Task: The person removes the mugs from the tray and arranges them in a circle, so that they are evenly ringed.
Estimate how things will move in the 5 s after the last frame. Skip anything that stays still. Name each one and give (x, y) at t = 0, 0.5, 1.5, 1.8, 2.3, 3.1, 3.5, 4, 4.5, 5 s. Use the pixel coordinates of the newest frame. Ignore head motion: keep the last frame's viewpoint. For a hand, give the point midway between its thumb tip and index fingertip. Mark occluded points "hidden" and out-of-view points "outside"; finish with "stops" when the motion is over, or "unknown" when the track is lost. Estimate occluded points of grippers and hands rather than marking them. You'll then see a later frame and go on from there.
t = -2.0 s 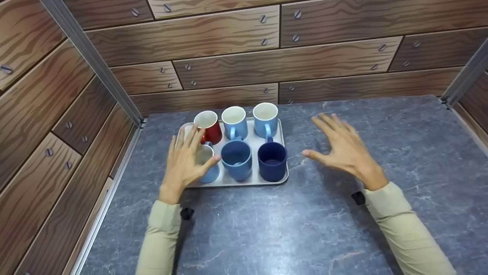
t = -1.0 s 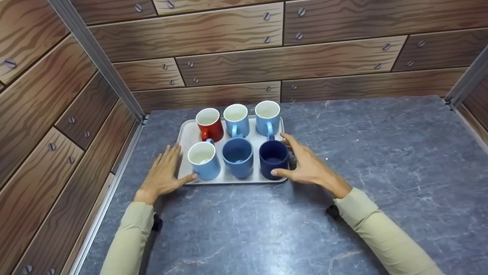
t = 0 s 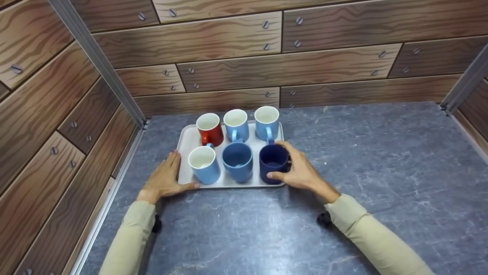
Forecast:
dark navy mug: (274, 163) (279, 160) (335, 121) (345, 121) (353, 124) stops
right hand: (277, 163) (283, 159) (338, 120) (348, 118) (357, 121) (361, 114) (334, 117) (282, 141) (250, 159) (244, 160)

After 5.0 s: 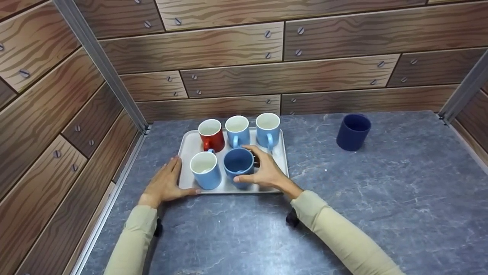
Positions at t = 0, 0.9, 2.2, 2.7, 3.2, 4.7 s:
large steel-blue mug: (239, 167) (255, 160) (354, 156) (385, 145) (388, 142) (385, 140)
right hand: (246, 166) (261, 160) (359, 154) (389, 144) (392, 139) (390, 136)

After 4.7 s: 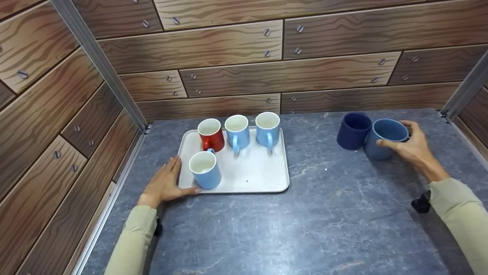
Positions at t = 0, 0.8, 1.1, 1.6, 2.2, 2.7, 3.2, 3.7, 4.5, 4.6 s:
light blue mug with white interior: (205, 170) (205, 170) (205, 170) (205, 170) (205, 170) (204, 169) (204, 170) (209, 167) (260, 162) (269, 161)
right hand: (391, 135) (392, 130) (365, 124) (287, 135) (230, 159) (212, 169) (211, 170) (215, 169) (265, 162) (273, 162)

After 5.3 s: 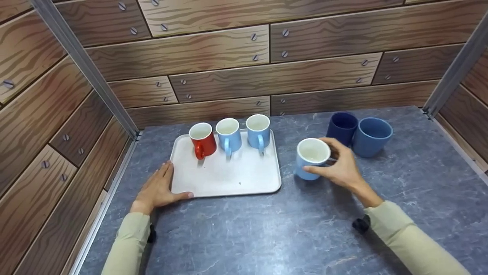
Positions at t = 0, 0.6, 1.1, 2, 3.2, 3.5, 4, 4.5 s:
light blue mug with white interior: (312, 158) (347, 163) (367, 160) (378, 161) stops
right hand: (316, 158) (351, 162) (372, 160) (383, 160) (389, 147) (352, 140) (293, 142) (269, 146)

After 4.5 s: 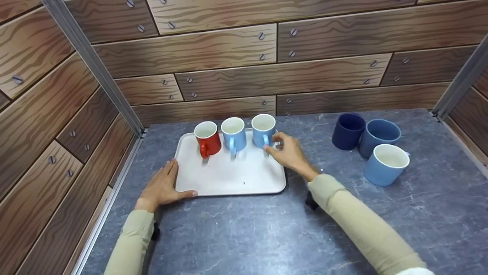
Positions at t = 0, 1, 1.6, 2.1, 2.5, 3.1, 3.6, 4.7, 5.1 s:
light blue mug with white interior: (263, 131) (263, 131) (280, 125) (306, 129) (317, 134) (323, 140) (327, 140) stops
right hand: (275, 146) (275, 143) (292, 140) (317, 143) (329, 148) (336, 154) (340, 155) (349, 150) (332, 142)

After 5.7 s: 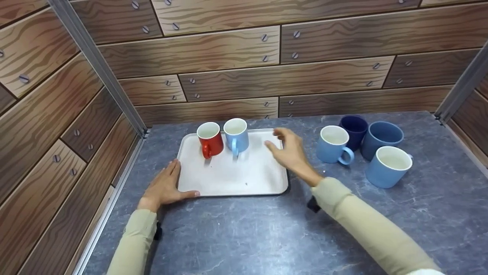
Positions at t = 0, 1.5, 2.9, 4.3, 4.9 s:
light blue mug with white interior: (236, 135) (236, 134) (251, 139) (318, 164) (335, 165)
right hand: (276, 140) (243, 152) (268, 150) (338, 176) (355, 178)

